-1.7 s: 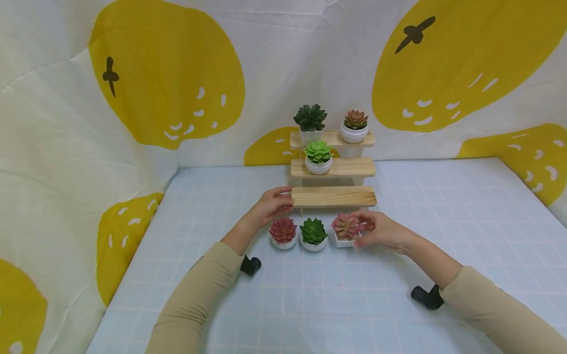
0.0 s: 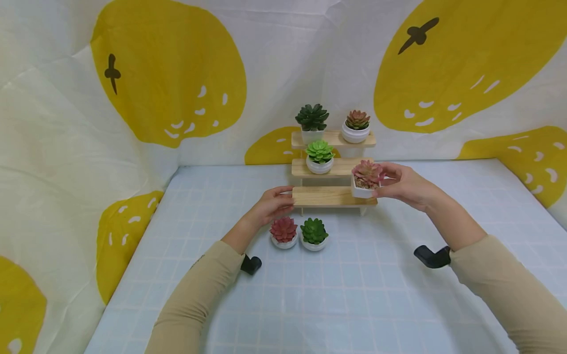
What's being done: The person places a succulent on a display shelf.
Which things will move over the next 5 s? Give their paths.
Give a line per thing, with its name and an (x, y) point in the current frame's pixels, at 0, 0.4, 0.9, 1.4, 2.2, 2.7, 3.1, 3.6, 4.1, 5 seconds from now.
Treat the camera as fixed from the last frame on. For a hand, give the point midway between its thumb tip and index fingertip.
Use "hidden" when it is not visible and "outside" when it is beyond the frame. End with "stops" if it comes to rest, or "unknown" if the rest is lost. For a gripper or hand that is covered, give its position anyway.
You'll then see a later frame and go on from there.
pink succulent in square white pot: (366, 180) (363, 167) (357, 161) (355, 157) stops
right hand: (371, 182) (369, 171) (363, 163) (360, 158) (360, 156) (367, 158) (371, 166) (365, 193) (347, 221) (322, 235)

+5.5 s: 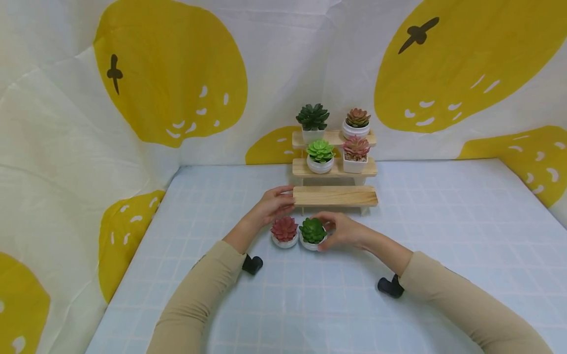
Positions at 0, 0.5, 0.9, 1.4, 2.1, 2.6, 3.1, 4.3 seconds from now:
dark green succulent in round white pot: (312, 234) (313, 233) (316, 231) (318, 224) (322, 206) (325, 197) (323, 191) (320, 189)
right hand: (313, 236) (313, 236) (317, 233) (319, 224) (322, 206) (325, 199) (323, 192) (324, 190)

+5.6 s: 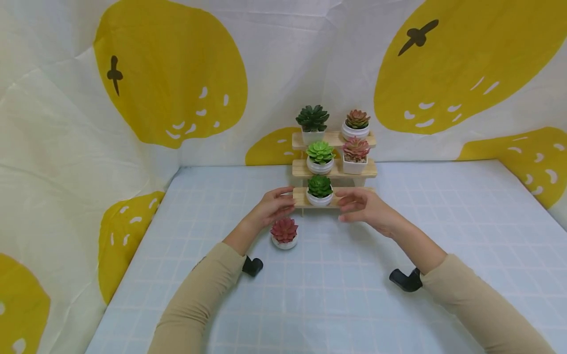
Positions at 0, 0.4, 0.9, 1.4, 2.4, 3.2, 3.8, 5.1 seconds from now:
red succulent in round white pot: (283, 234) (283, 234) (283, 234) (283, 234) (284, 233) (289, 236) (301, 236) (344, 217)
right hand: (338, 207) (330, 216) (314, 225) (299, 229) (284, 236) (289, 237) (300, 236) (345, 217)

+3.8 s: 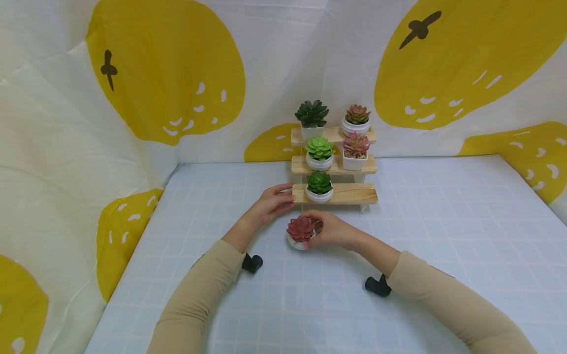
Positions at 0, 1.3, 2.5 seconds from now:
red succulent in round white pot: (300, 233) (344, 214) (355, 188)
right hand: (300, 234) (345, 215) (356, 187)

